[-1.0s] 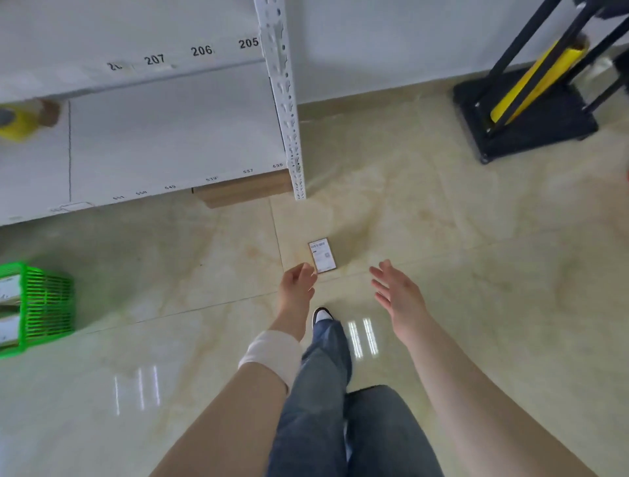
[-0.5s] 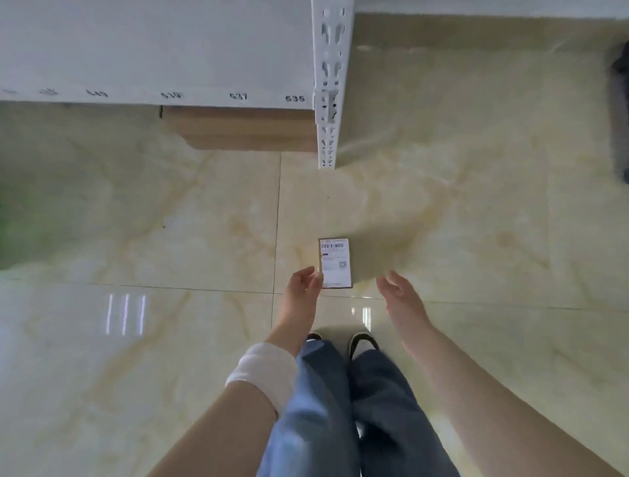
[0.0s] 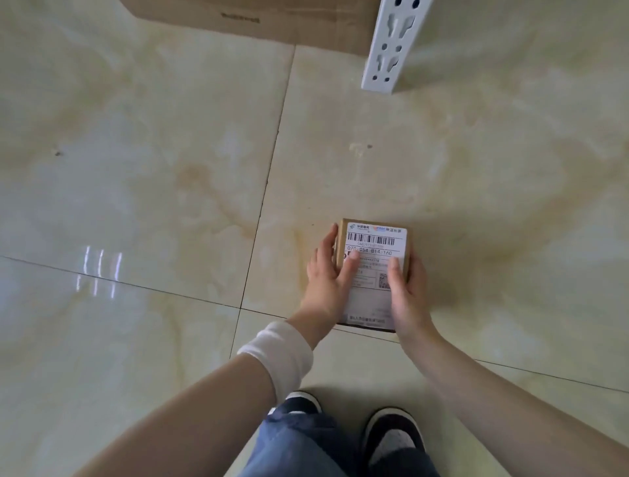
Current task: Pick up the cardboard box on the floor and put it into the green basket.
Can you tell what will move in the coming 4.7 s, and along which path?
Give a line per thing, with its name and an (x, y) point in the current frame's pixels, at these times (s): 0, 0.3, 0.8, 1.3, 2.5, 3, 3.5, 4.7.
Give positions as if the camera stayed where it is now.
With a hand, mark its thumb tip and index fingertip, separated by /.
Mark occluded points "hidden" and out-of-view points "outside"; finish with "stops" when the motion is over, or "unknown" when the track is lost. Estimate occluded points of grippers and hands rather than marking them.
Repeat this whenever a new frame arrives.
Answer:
small cardboard box with white shipping label: (372, 274) (373, 274) hidden hidden hidden hidden outside outside
left hand: (364, 246)/(339, 222) (349, 236)/(332, 216) unknown
right hand: (384, 252)/(376, 251) (391, 247)/(388, 232) unknown

